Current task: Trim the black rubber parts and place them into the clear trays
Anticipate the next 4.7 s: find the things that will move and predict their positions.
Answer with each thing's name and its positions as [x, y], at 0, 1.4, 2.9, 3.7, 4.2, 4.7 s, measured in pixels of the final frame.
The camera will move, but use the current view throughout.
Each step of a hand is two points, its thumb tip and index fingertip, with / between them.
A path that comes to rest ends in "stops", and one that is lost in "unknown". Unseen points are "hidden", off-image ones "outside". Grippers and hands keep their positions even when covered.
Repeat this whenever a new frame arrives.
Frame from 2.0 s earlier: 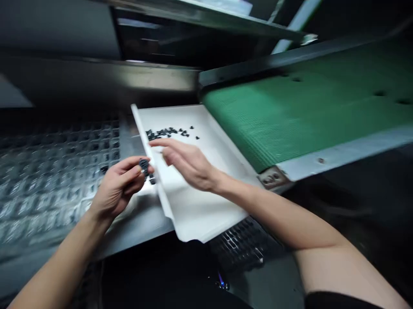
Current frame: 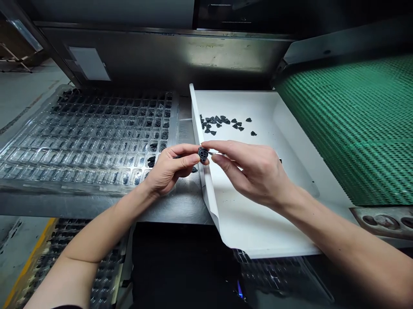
small metal trimming knife: [216, 155] [219, 159] [217, 172] [219, 166] [214, 162] [217, 156]
small black rubber part: hidden hidden [197, 170] [202, 160] [200, 156] [199, 154]
left hand: [203, 153]/[205, 151] [120, 105]/[120, 109] [209, 124]/[224, 141] [203, 154]/[206, 164] [200, 154]/[201, 151] [199, 155]/[197, 150]
right hand: [215, 155]/[205, 144] [209, 160]/[200, 148] [211, 167]/[203, 165] [214, 161]/[201, 157] [213, 164]/[196, 148] [211, 159]/[204, 142]

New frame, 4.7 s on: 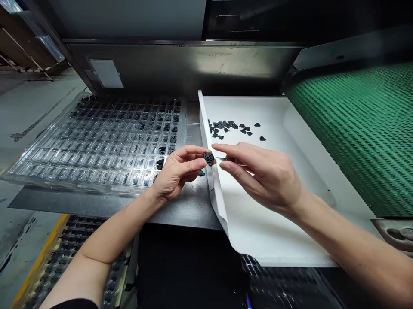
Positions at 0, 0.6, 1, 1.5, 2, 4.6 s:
small metal trimming knife: [227, 160] [226, 164] [227, 163] [227, 164] [234, 162] [241, 180]
small black rubber part: [209, 158] [211, 161] [210, 162] [210, 162] [213, 166] [164, 139]
left hand: [210, 158]/[207, 154] [215, 164]/[206, 157] [211, 162]/[206, 159] [212, 162]/[205, 159] [216, 168]/[210, 162] [166, 142]/[166, 136]
right hand: [221, 163]/[214, 147] [219, 166]/[211, 153] [221, 164]/[209, 157] [220, 166]/[210, 157] [216, 166]/[215, 159] [220, 162]/[229, 169]

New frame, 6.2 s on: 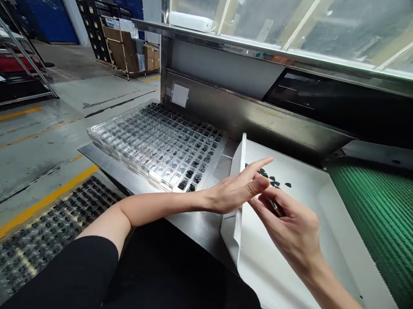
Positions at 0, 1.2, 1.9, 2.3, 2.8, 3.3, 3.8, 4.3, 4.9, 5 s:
small metal trimming knife: [276, 207] [287, 207] [278, 191] [262, 189] [261, 192] stops
small black rubber part: hidden [259, 188] [253, 179] [253, 181] [252, 183] stops
left hand: [278, 192]/[273, 159] [258, 195]/[262, 184] [258, 179]/[254, 176] [258, 180]/[251, 179] [257, 180]/[249, 180] stops
right hand: [250, 195]/[253, 197] [271, 183]/[264, 193] [283, 182]/[261, 186] [263, 190]/[259, 174] [259, 193]/[253, 176] [259, 193]/[250, 177] [260, 193]/[251, 178] [261, 193]/[252, 182] stops

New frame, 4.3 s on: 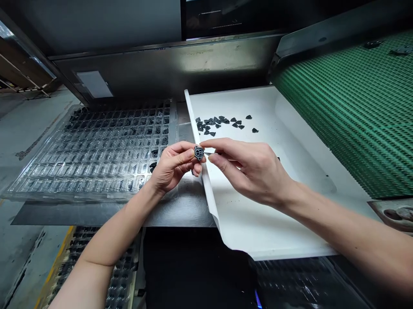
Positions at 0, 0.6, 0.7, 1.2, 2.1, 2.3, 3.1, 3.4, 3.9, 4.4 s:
small metal trimming knife: [212, 154] [211, 156] [212, 156] [212, 155] [231, 147] [231, 152] [231, 154] [233, 154] [240, 174] [220, 172]
small black rubber part: [199, 153] [198, 153] [199, 153] [199, 154] [202, 158] [201, 157] [204, 159] [207, 159] [168, 133] [126, 133]
left hand: [198, 148]/[199, 151] [197, 149]/[198, 150] [198, 150]/[198, 149] [197, 150]/[197, 149] [201, 155]/[203, 153] [200, 154]/[202, 150] [204, 156]/[204, 152] [210, 161]/[208, 155] [165, 134]/[170, 129] [125, 133]/[126, 131]
right hand: [211, 156]/[199, 149] [211, 157]/[201, 146] [212, 156]/[201, 145] [212, 156]/[201, 144] [215, 148]/[209, 148] [210, 151]/[209, 157] [210, 156]/[212, 162] [216, 159]/[219, 166] [211, 152]/[219, 157] [208, 170]/[208, 177]

